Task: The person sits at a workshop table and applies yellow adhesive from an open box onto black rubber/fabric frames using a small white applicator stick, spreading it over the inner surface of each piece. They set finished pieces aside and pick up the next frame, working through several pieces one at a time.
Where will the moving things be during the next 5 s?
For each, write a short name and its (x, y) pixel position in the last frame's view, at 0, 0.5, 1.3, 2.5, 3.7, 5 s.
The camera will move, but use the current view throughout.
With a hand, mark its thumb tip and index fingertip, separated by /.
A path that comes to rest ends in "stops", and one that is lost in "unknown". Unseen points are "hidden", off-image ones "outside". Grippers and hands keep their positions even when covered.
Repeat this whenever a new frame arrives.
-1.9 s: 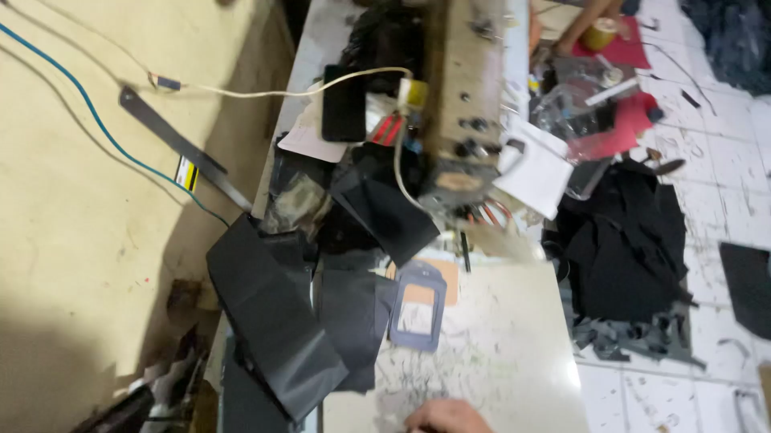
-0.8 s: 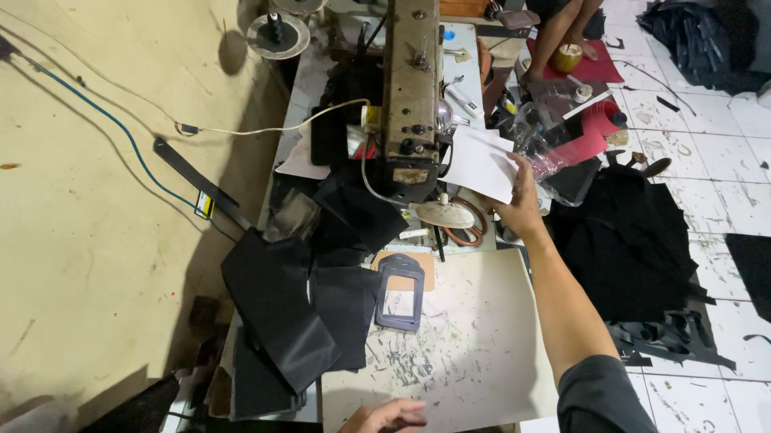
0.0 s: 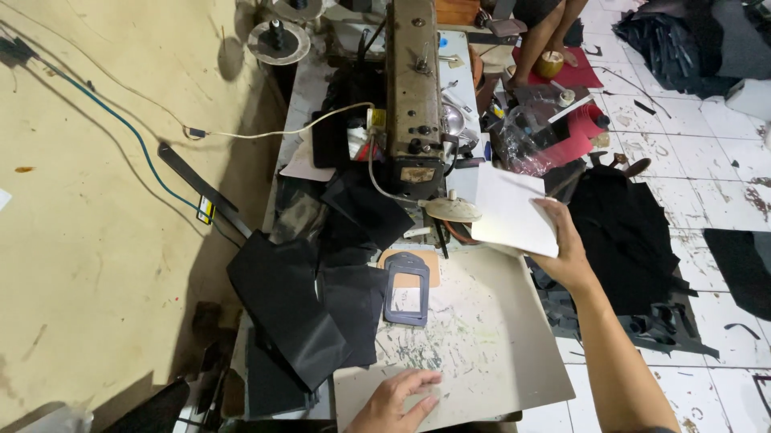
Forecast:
white paper cover sheet: (514, 210) (477, 328) (499, 344) (409, 387) hidden hidden
square box of yellow adhesive: (507, 249) hidden hidden (449, 382) hidden hidden
small dark rectangular block: (467, 162) (467, 162) (467, 162) (458, 155) (436, 160) (462, 132)
slim white and silver tool: (459, 99) (459, 99) (459, 99) (459, 99) (432, 143) (462, 113)
left hand: (437, 399)/(442, 374) (506, 374)/(493, 322) (503, 392)/(494, 338) (429, 400)/(432, 413) (489, 412)/(489, 415) unknown
right hand: (523, 248)/(534, 206) (511, 355)/(495, 326) (646, 291)/(623, 302) (453, 162)/(455, 143) (438, 169)/(435, 154) (455, 145)/(451, 131)

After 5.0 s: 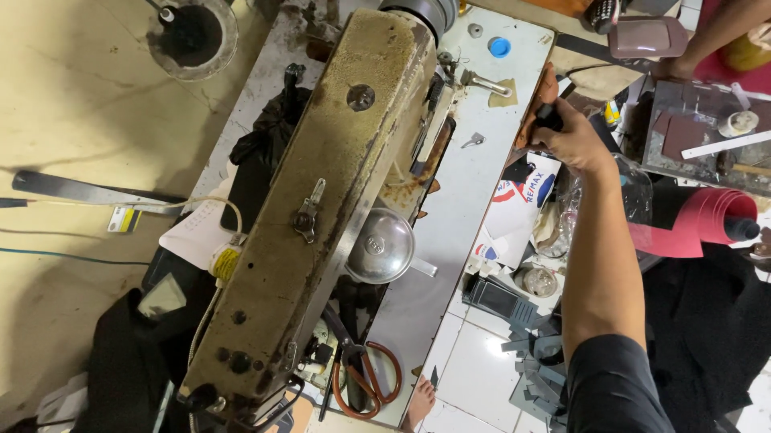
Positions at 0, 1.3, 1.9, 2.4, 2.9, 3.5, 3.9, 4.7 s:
right hand: (525, 138)/(536, 107) (488, 148)/(485, 138) (567, 126)/(557, 124) (552, 223)/(552, 223) outside outside outside outside

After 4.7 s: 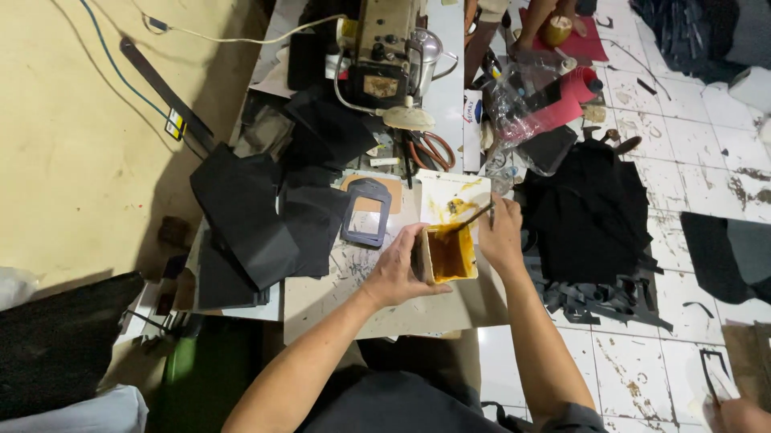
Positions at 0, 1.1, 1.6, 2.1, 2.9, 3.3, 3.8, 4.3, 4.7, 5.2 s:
small white applicator stick: hidden (471, 155) (493, 278) (500, 272) (444, 309) (448, 310) (423, 295) (364, 255) (312, 241) (335, 238)
black card-holder frame: (366, 213) (366, 213) (366, 213) (381, 218) (386, 237) (366, 286) (341, 249) (350, 260) (307, 250) (341, 253)
left hand: (449, 291)/(430, 229) (452, 300)/(434, 225) (389, 260)/(376, 231) (393, 208)/(365, 195) (387, 217)/(385, 210) (351, 289)/(353, 276) (318, 252)/(328, 244) (351, 269)/(350, 262) (311, 255)/(307, 247) (337, 254)/(335, 252)
right hand: (485, 210)/(495, 194) (464, 164)/(469, 158) (448, 290)/(493, 252) (473, 279)/(497, 248) (439, 310)/(429, 304) (450, 307)/(446, 296) (421, 291)/(419, 275) (385, 260)/(377, 232) (312, 380)/(294, 361) (359, 312)/(362, 270)

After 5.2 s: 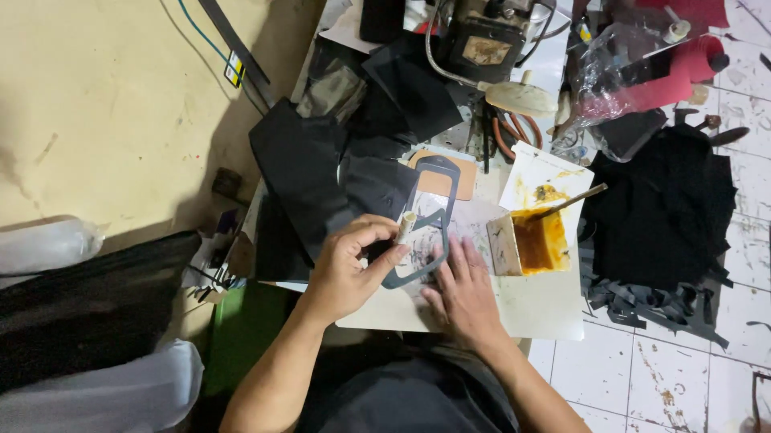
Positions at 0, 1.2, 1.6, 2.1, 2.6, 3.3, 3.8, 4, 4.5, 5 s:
small white applicator stick: (405, 229) (417, 231) (445, 240) (522, 272) (466, 277) (470, 269) (471, 274) (469, 275) stops
black card-holder frame: (417, 249) (419, 257) (424, 258) (441, 273) (445, 276) stops
left hand: (407, 247)/(403, 243) (416, 250)/(415, 243) (422, 261)/(421, 237) (420, 257)/(433, 243) (423, 257)/(423, 251) (336, 129)/(342, 139) (343, 66)/(323, 78) (338, 71)/(325, 76) (326, 73)/(321, 67) (349, 66)/(327, 65)
right hand: (412, 304)/(420, 260) (442, 285)/(440, 279) (449, 240)/(446, 237) (528, 282)/(532, 269) (467, 288)/(470, 280) (472, 278)/(474, 266) (472, 277)/(473, 268) stops

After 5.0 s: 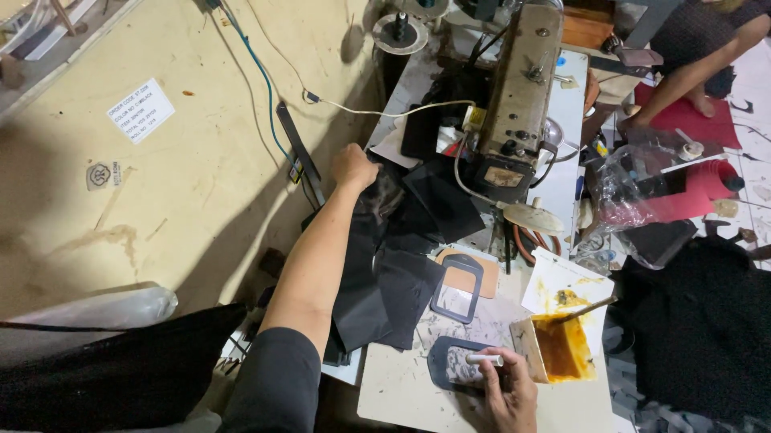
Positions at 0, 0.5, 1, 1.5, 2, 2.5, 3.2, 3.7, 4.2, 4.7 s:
small white applicator stick: (484, 360) (484, 356) (475, 353) (467, 351) stops
black frame with dark grey backing piece: hidden (382, 162) (380, 166) (467, 309) (535, 353) (618, 400) (616, 396) (614, 396) (598, 359) (583, 342)
left hand: (381, 165)/(363, 164) (375, 146)/(373, 146) (366, 166)/(364, 164) (455, 321)/(452, 293) (529, 360)/(529, 355) (635, 419)/(634, 410) (629, 407)/(630, 401) (624, 410)/(625, 405) (563, 335)/(591, 350) (558, 318)/(561, 284)
right hand: (486, 363)/(487, 353) (485, 361)/(488, 348) (476, 358)/(481, 332) (502, 340)/(507, 309) (585, 333)/(583, 305) (627, 354)/(614, 327) (627, 369)/(609, 332) (628, 373)/(609, 334) (647, 359)/(647, 331) (619, 357)/(622, 324)

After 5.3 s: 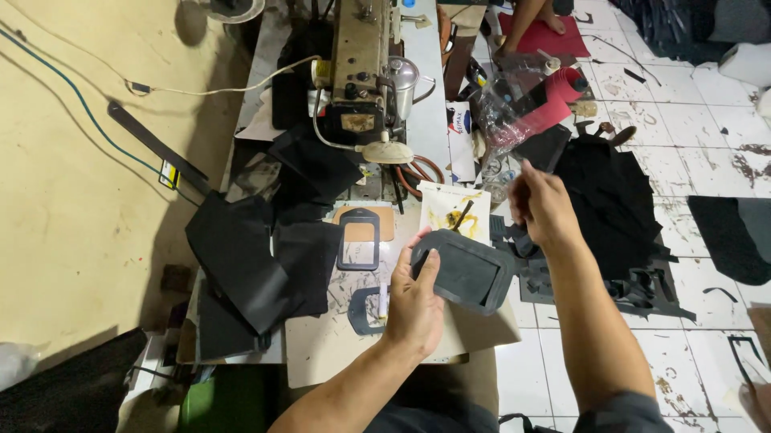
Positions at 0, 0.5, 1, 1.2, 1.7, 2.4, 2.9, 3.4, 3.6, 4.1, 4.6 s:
black frame with dark grey backing piece: (463, 272) (420, 262) (403, 264) (405, 263) (408, 270) (436, 254) (498, 221) (455, 246) (450, 251) (437, 257) (462, 237)
left hand: (433, 250)/(428, 225) (392, 247)/(390, 224) (350, 250)/(391, 219) (345, 240)/(395, 216) (358, 227)/(405, 215) (392, 232)/(419, 224) (408, 253)/(430, 243) (421, 253)/(430, 245) (415, 253)/(426, 243) (401, 254)/(406, 226) (441, 229)/(443, 212)
right hand: (525, 162)/(510, 188) (427, 308)/(437, 228) (403, 307)/(420, 244) (403, 306)/(426, 243) (401, 311)/(429, 250) (459, 281)/(452, 257) (517, 249)/(506, 245) (489, 261)/(486, 241) (465, 283)/(490, 222) (454, 289)/(476, 227) (501, 259)/(497, 239)

